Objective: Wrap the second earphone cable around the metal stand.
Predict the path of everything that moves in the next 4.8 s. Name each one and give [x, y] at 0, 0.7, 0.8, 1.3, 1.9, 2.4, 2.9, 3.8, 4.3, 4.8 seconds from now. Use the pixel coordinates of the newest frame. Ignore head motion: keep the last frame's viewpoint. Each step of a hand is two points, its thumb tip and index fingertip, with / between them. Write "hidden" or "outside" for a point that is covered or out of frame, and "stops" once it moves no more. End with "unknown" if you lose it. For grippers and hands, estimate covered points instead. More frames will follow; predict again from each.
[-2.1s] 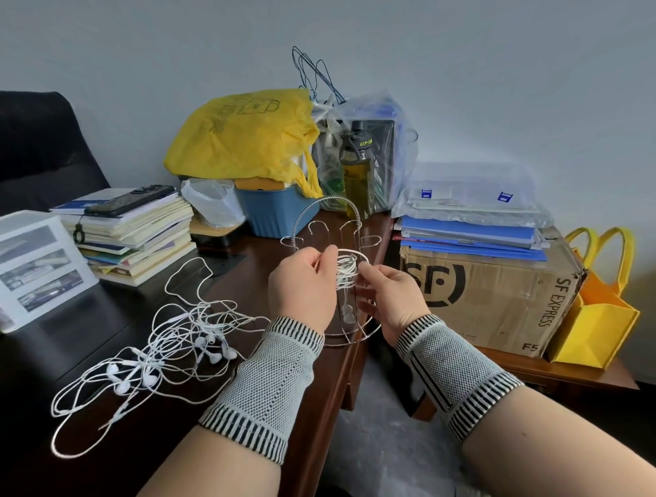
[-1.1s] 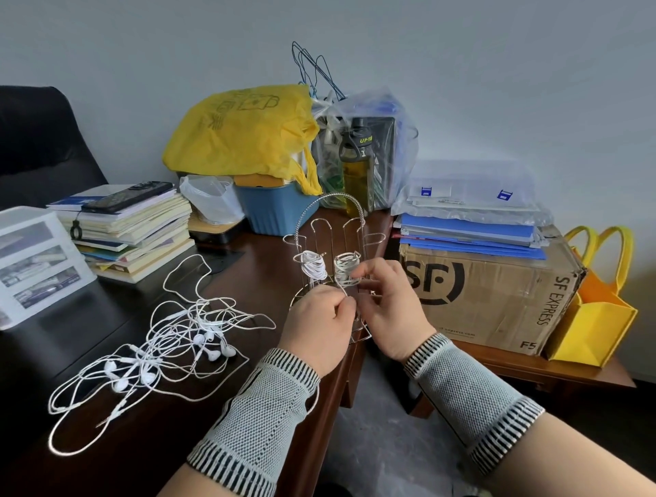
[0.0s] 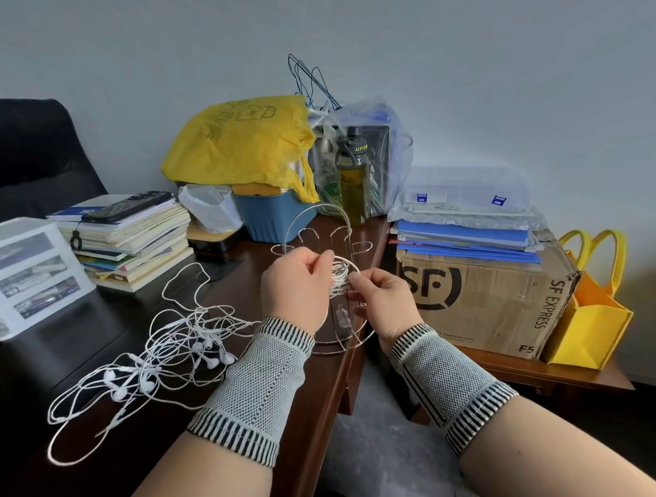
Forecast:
metal wire stand: [330, 282] [324, 285] [323, 284] [323, 285] [325, 285] [324, 285] [317, 283] [313, 282] [312, 282] [318, 283]
white wired earphones: [339, 274] [330, 279] [329, 278] [330, 279] [332, 277] [329, 274] [325, 275] [320, 268] [313, 270] [326, 274]
left hand: [327, 244]/[326, 271] [302, 281]/[323, 296] [303, 291]/[319, 301] [314, 312]/[325, 305] [324, 268]/[325, 292] [322, 288]/[324, 293] [330, 290]/[332, 286] [312, 287]/[322, 281] [315, 272]/[325, 283] [319, 280]/[331, 287]
right hand: [349, 273]/[347, 285] [343, 271]/[339, 286] [342, 273]/[344, 285] [340, 255]/[347, 287] [335, 259]/[340, 275] [334, 259]/[337, 272] [323, 309]/[324, 305] [311, 282]/[309, 281] [314, 257]/[310, 263] [343, 294]/[340, 296]

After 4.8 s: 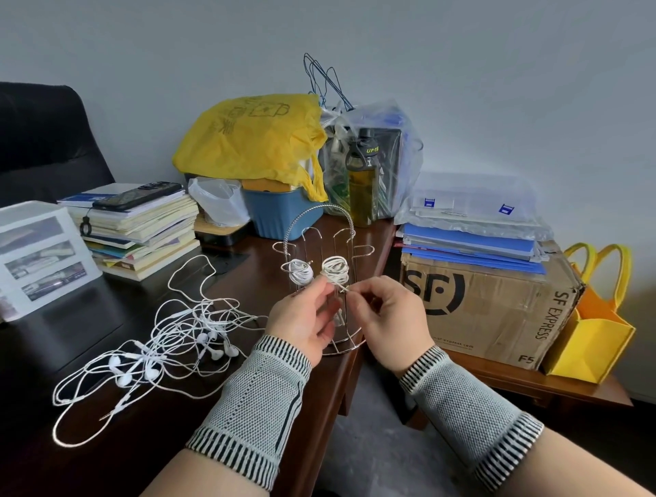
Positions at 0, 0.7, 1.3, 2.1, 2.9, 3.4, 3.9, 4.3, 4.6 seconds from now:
white wired earphones: [335, 272] [333, 271] [334, 272] [327, 296] [334, 273] [333, 273] [345, 271] [348, 273] [350, 272]
left hand: [328, 277]/[338, 285] [325, 273]/[329, 283] [333, 273]/[329, 284] [338, 280]/[329, 289] [323, 269]/[338, 286] [319, 269]/[332, 287] [326, 273]/[343, 265] [338, 268]/[340, 271] [340, 263]/[341, 266]
right hand: [351, 292]/[348, 295] [348, 303]/[349, 309] [373, 267]/[375, 277] [308, 243]/[323, 256] [334, 293]/[331, 295] [338, 277]/[340, 279] [342, 277]/[348, 277] [335, 284]/[342, 283] [338, 283]/[342, 283]

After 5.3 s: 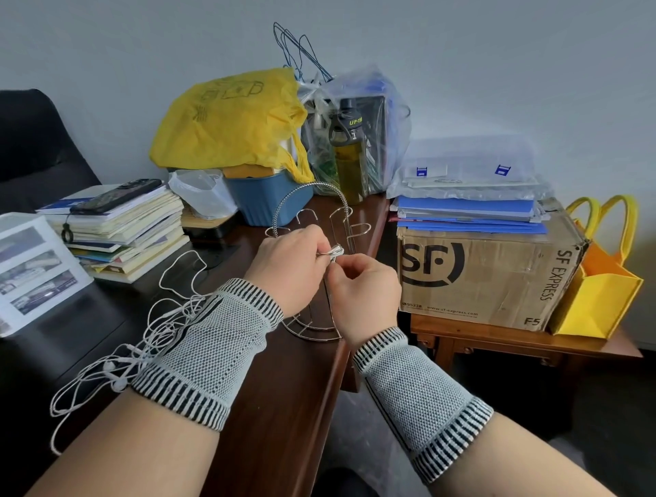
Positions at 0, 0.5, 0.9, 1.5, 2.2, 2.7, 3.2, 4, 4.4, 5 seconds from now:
left hand: [327, 249]/[328, 250] [326, 250]/[327, 251] [324, 250]/[331, 248] [331, 256]/[333, 251] [329, 256]/[329, 254] [327, 255]/[328, 251] [295, 251]/[305, 247] [322, 245]/[329, 269] [322, 244]/[327, 266] [326, 245]/[334, 265]
right hand: [333, 259]/[328, 263] [334, 257]/[330, 262] [331, 257]/[327, 260] [332, 263]/[340, 257] [337, 263]/[340, 261] [335, 259]/[342, 241] [362, 244]/[354, 253] [337, 253]/[334, 274] [344, 242]/[334, 266] [333, 241]/[330, 266]

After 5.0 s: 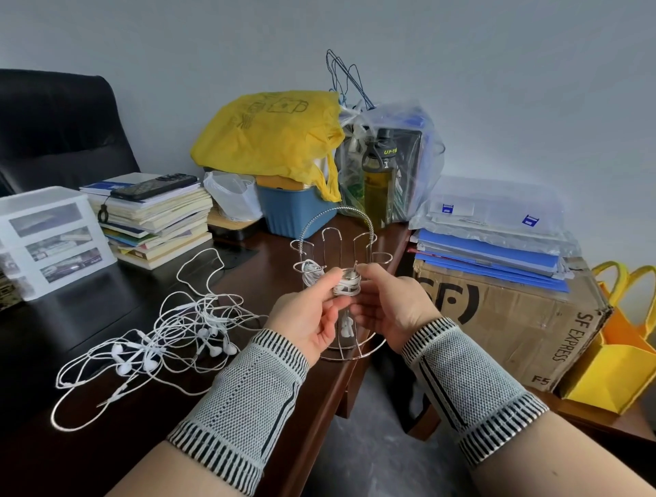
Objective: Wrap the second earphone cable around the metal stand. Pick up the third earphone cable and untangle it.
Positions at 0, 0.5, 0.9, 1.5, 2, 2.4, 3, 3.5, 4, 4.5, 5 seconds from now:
metal wire stand: [341, 286] [341, 287] [336, 293] [320, 286] [325, 282] [319, 282] [320, 281] [319, 277] [305, 285] stops
white wired earphones: [347, 282] [344, 278] [287, 255] stops
white wired earphones: [207, 336] [207, 336] [207, 336] [207, 336] [207, 336] [207, 336] [207, 336] [207, 336] [207, 336] [209, 339] [244, 333]
left hand: [345, 270]/[349, 290] [338, 271]/[341, 281] [306, 311]/[314, 321] [301, 333]/[302, 308] [306, 334]/[305, 320] [308, 335]/[304, 315] [308, 337]/[310, 313] [304, 338]/[307, 316] [205, 311]/[212, 323] [177, 333]/[207, 298] [187, 325]/[200, 297]
right hand: [352, 267]/[345, 291] [350, 272]/[342, 283] [373, 299]/[369, 301] [316, 343]/[332, 324] [321, 338]/[345, 316] [323, 336]/[335, 324] [313, 332]/[328, 325] [306, 320]/[322, 322] [243, 332]/[237, 330] [212, 343]/[221, 339] [271, 319]/[271, 327]

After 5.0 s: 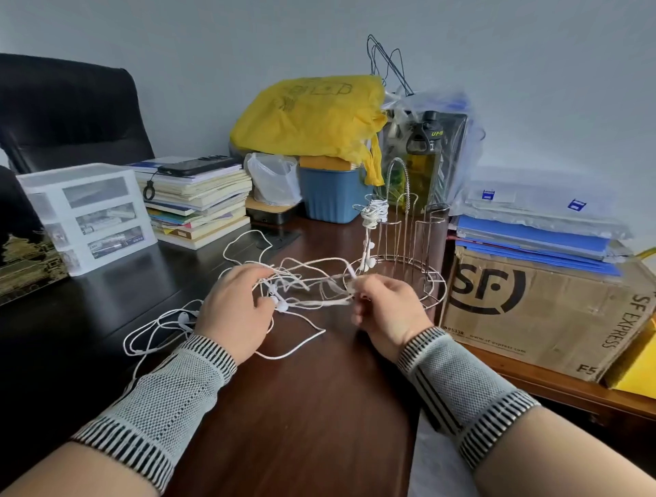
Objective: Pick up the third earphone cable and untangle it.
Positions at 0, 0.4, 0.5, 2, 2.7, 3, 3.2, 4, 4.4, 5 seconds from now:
white wired earphones: [328, 297] [356, 313] [360, 316] [349, 271] [364, 177] [355, 217] [357, 223] [368, 241] [376, 270] [368, 312]
left hand: [261, 292]/[270, 264] [258, 294]/[259, 271] [262, 289]/[272, 276] [292, 243]/[310, 256] [308, 205]/[324, 218] [333, 240]/[350, 247] [338, 242]/[355, 251] [361, 276]/[374, 279] [366, 291]/[371, 306] [292, 293]/[291, 310]
right hand: [349, 286]/[354, 292] [387, 273]/[400, 291] [390, 266]/[397, 290] [368, 276]/[371, 286] [404, 170]/[401, 179] [394, 186]/[390, 196] [400, 201]/[398, 212] [403, 206]/[398, 194] [351, 278]/[341, 297] [395, 281]/[384, 291]

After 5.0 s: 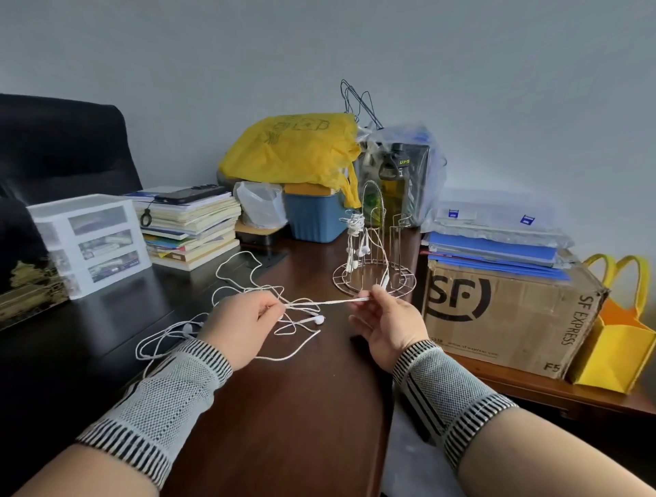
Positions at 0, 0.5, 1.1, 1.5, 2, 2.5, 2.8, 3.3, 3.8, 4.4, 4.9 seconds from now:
white wired earphones: [343, 300] [368, 301] [350, 316] [371, 293] [385, 282] [381, 356] [343, 307] [389, 279] [397, 291] [393, 287] [399, 284]
left hand: [283, 301]/[282, 315] [303, 307]/[302, 316] [341, 323]/[337, 329] [300, 297]/[304, 303] [262, 276]/[267, 279] [309, 293]/[313, 299] [332, 302]/[334, 312] [285, 280]/[291, 281] [282, 280]/[286, 284] [327, 303]/[325, 312] [269, 278]/[273, 281]
right hand: [371, 287]/[361, 295] [397, 282]/[394, 293] [346, 326]/[329, 318] [398, 292]/[393, 299] [454, 282]/[442, 291] [431, 293]/[429, 284] [352, 306]/[345, 283] [426, 274]/[417, 284] [452, 295]/[447, 293] [338, 295]/[330, 294] [447, 277]/[436, 290]

